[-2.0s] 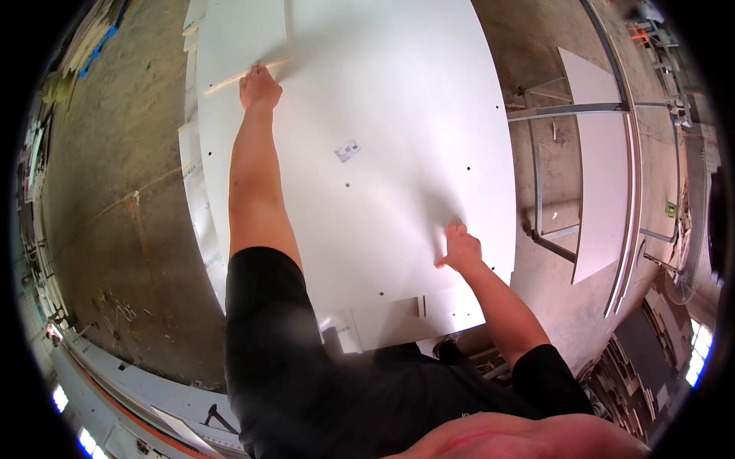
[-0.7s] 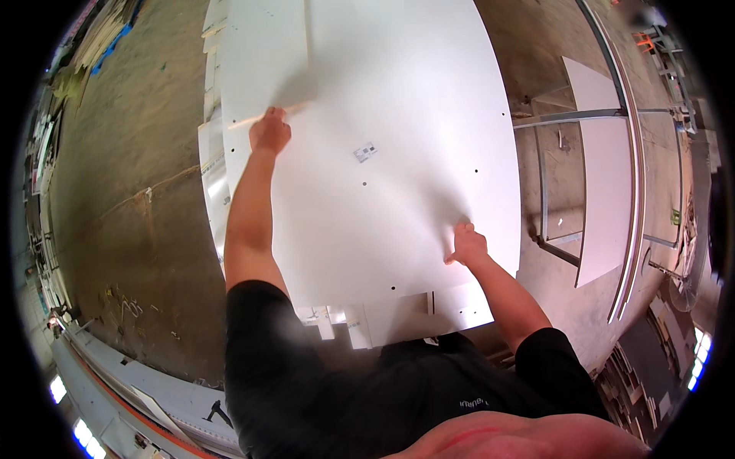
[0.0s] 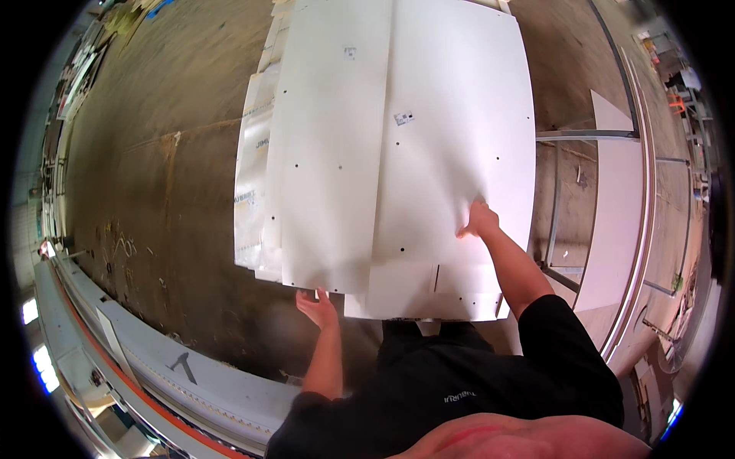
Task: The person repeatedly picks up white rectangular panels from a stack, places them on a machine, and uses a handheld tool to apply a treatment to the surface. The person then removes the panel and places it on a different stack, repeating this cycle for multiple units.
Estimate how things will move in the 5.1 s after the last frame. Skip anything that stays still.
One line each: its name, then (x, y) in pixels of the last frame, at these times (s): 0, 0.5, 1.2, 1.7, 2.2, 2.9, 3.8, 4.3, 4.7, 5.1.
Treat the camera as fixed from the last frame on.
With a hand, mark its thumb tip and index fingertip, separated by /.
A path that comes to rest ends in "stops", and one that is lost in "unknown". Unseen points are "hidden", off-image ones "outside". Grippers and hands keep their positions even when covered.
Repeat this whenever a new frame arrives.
long narrow white panel: (331, 143) (349, 198) (423, 373) (420, 418) (407, 435) (392, 435) (326, 430) stops
large wide white panel: (413, 120) (413, 120) (413, 120) (413, 120) (413, 120) (413, 120) (413, 120) (439, 167) (448, 174) (432, 160)
left hand: (317, 288)/(304, 289) (375, 334)/(365, 328) (413, 456)/(420, 451) outside outside outside (446, 426)/(444, 422) (478, 395)/(475, 390) (496, 391)/(492, 387) (492, 388)/(487, 384)
right hand: (462, 238)/(477, 211) (457, 225)/(467, 203) (465, 224)/(452, 227) (457, 335)/(449, 328) (456, 382)/(458, 377) (436, 393)/(438, 387) (480, 341)/(480, 335) (504, 236)/(511, 225) (502, 242)/(518, 230) (507, 226)/(512, 217)

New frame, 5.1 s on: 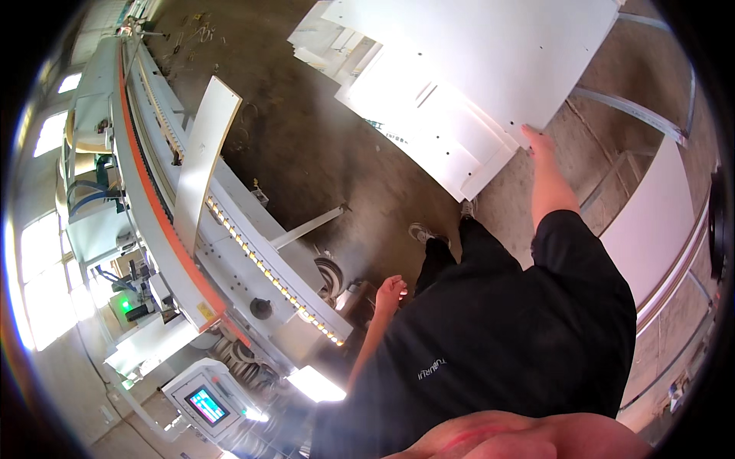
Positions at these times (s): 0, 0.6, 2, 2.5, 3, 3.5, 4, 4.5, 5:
large wide white panel: (488, 40) (489, 47) (425, 125) (387, 205) (379, 252) (355, 304) (348, 331) (343, 329) (332, 310)
left hand: (402, 282)/(402, 278) (419, 246)/(422, 246) (331, 244)/(342, 238) (315, 328)/(326, 328) (333, 359)/(342, 356) (349, 383)/(339, 384) (370, 385)/(356, 383) (366, 384)/(352, 383) (347, 369)/(334, 369)
right hand: (523, 126)/(533, 134) (508, 173)/(508, 178) (543, 164)/(546, 167) (561, 127)/(570, 135) (550, 150)/(556, 158) (512, 225)/(523, 225) (486, 313)/(488, 309) (482, 314)/(483, 311) (460, 288)/(469, 275)

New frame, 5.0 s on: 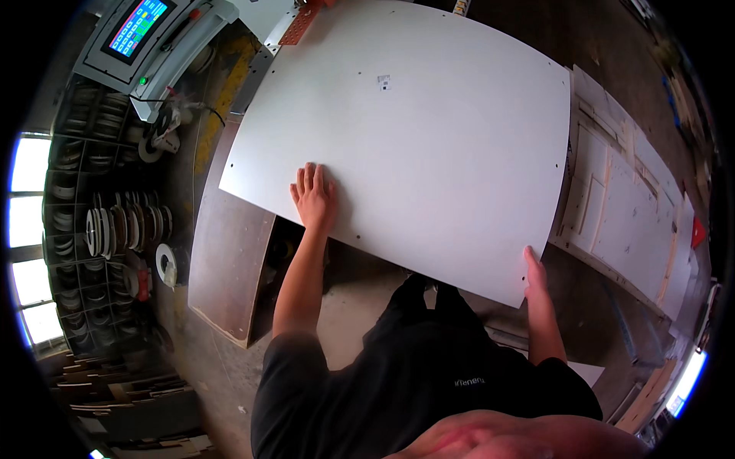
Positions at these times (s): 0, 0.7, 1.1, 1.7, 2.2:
large wide white panel: (402, 132) (436, 113) (455, 113) (526, 94) (526, 94)
white panel with label and drilled holes: (628, 246) (628, 246) (628, 246) (613, 295) (607, 302)
left hand: (331, 183)/(318, 166) (342, 159)/(338, 148) (360, 184)/(351, 163) (473, 283)/(475, 277) (461, 240)/(456, 235)
right hand: (528, 248)/(524, 251) (519, 303)/(521, 300) (514, 327)/(505, 327) (582, 292)/(572, 304) (578, 309)/(570, 311)

